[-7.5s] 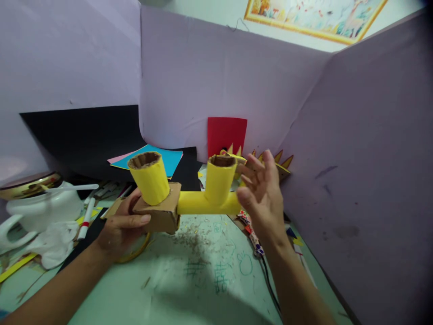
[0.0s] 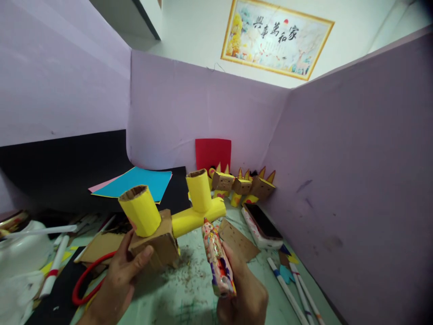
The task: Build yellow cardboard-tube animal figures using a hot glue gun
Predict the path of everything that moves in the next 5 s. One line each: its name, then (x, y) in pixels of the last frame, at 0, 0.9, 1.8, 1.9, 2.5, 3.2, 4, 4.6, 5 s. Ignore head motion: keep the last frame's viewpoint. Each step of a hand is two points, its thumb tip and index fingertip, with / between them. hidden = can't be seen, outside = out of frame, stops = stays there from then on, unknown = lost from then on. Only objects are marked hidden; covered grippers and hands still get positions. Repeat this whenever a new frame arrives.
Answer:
yellow cardboard animal figure with orange spots: (176, 225) (177, 228) (170, 222) (172, 224) (181, 238) (182, 241) (178, 243) (177, 242) (178, 239)
colorful patterned hot glue gun: (217, 258) (227, 251) (238, 226) (236, 229) (239, 254) stops
left hand: (154, 239)/(146, 227) (157, 247)/(146, 225) (148, 232)/(142, 218) (150, 235)/(144, 222) (156, 241)/(157, 226) (154, 245)/(154, 224) (149, 251)/(152, 225) (147, 248)/(151, 223) (147, 248)/(149, 222)
right hand: (226, 287)/(221, 246) (235, 265)/(239, 235) (241, 232)/(239, 234) (239, 235)/(239, 242) (214, 205)/(215, 182) (210, 221)/(212, 196) (206, 220)/(210, 198) (206, 222)/(209, 197) (205, 221)/(219, 179)

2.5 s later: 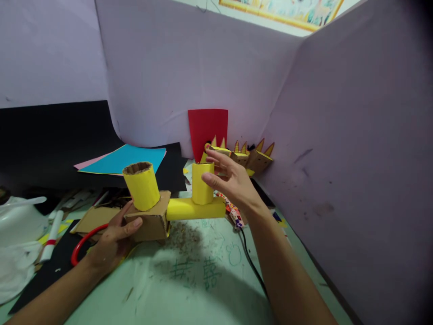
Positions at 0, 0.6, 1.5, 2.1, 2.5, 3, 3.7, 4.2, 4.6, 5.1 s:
yellow cardboard animal figure with orange spots: (173, 209) (171, 211) (166, 212) (165, 212) (166, 209) (172, 218) stops
left hand: (145, 212)/(148, 199) (142, 215)/(145, 197) (135, 220)/(140, 198) (133, 218)/(140, 196) (133, 218)/(137, 195) (143, 230)/(142, 196) stops
right hand: (202, 173)/(205, 152) (198, 191)/(201, 166) (195, 190)/(199, 168) (194, 192)/(198, 167) (193, 190)/(209, 147) (192, 187)/(190, 164) (189, 192)/(191, 182) stops

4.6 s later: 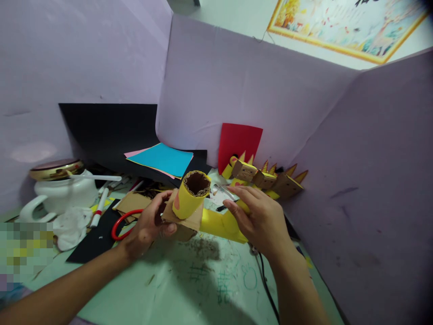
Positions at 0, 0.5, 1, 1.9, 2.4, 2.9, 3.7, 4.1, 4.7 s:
yellow cardboard animal figure with orange spots: (205, 220) (205, 221) (205, 221) (199, 195) (208, 218) (213, 210) (214, 218) (216, 218) (207, 200)
left hand: (176, 225)/(176, 193) (176, 225)/(175, 193) (176, 225)/(176, 194) (173, 219)/(159, 184) unknown
right hand: (226, 200)/(226, 189) (226, 200)/(226, 189) (225, 200)/(227, 190) (280, 187)/(268, 190) (257, 202)/(244, 202) (259, 232)/(264, 217) (277, 240)/(263, 213) (275, 240)/(261, 216) (257, 229)/(259, 239)

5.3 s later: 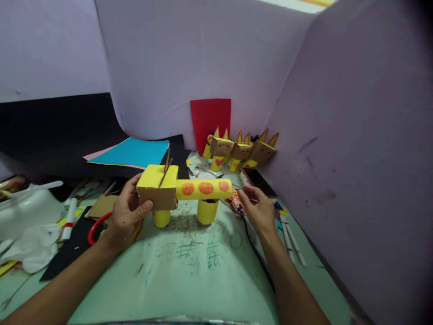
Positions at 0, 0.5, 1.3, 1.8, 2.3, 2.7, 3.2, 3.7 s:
yellow cardboard animal figure with orange spots: (181, 190) (186, 195) (165, 180) (163, 179) (164, 180) (166, 181) stops
colorful patterned hot glue gun: (236, 200) (236, 200) (235, 194) (254, 176) (246, 189) (234, 201) stops
left hand: (156, 199)/(149, 174) (159, 208)/(151, 175) (139, 187)/(137, 175) (139, 186)/(133, 175) (137, 190)/(130, 174) (138, 189)/(132, 175) (141, 191)/(135, 176) (141, 191)/(134, 177)
right hand: (239, 190)/(240, 188) (244, 188)/(235, 185) (237, 200)/(246, 204) (248, 194)/(250, 192) (243, 204)/(241, 209) (229, 216)/(228, 198) (227, 217)/(229, 191) (228, 217)/(227, 201)

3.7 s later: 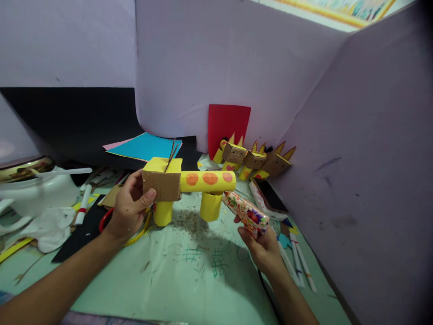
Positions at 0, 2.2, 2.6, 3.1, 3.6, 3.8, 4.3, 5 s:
yellow cardboard animal figure with orange spots: (184, 182) (190, 187) (196, 197) (189, 200) stops
colorful patterned hot glue gun: (247, 214) (246, 203) (252, 215) stops
left hand: (160, 188)/(152, 172) (161, 195)/(153, 173) (164, 201)/(160, 176) (159, 199)/(162, 173) unknown
right hand: (240, 226)/(239, 210) (242, 207)/(247, 212) (253, 197)/(246, 186) (232, 210)/(231, 200) (233, 205)/(233, 193) (234, 206)/(234, 193) (247, 205)/(242, 192) (254, 204)/(246, 193)

